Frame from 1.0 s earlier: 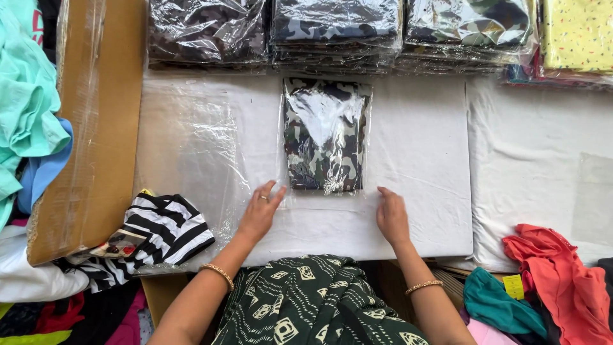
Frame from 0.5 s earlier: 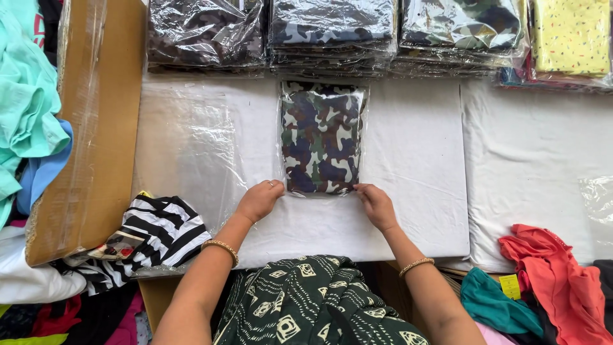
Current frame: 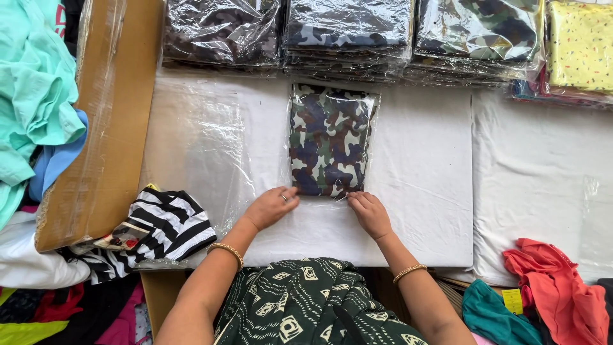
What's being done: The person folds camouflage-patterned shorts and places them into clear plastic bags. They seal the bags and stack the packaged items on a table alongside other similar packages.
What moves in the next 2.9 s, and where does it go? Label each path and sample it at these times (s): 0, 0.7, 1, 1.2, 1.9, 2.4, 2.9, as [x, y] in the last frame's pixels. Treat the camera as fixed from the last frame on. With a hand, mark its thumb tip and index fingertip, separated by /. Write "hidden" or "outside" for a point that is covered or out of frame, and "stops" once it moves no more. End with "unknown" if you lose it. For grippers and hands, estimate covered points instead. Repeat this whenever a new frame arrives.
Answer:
camouflage shorts in clear plastic bag: [330, 142] [332, 136] [329, 137] [330, 136] [327, 138] [325, 139] [315, 159]
left hand: [289, 204]/[292, 199] [299, 182]/[293, 180] [292, 175]/[290, 176] [296, 174]/[288, 176] [323, 188]/[330, 175] [318, 183]/[329, 177] [300, 195]/[304, 179]
right hand: [351, 204]/[350, 200] [355, 188]/[357, 187] [358, 182]/[359, 181] [360, 176]/[362, 177] [353, 174]/[361, 175] [339, 198]/[345, 173] [333, 196]/[335, 183]

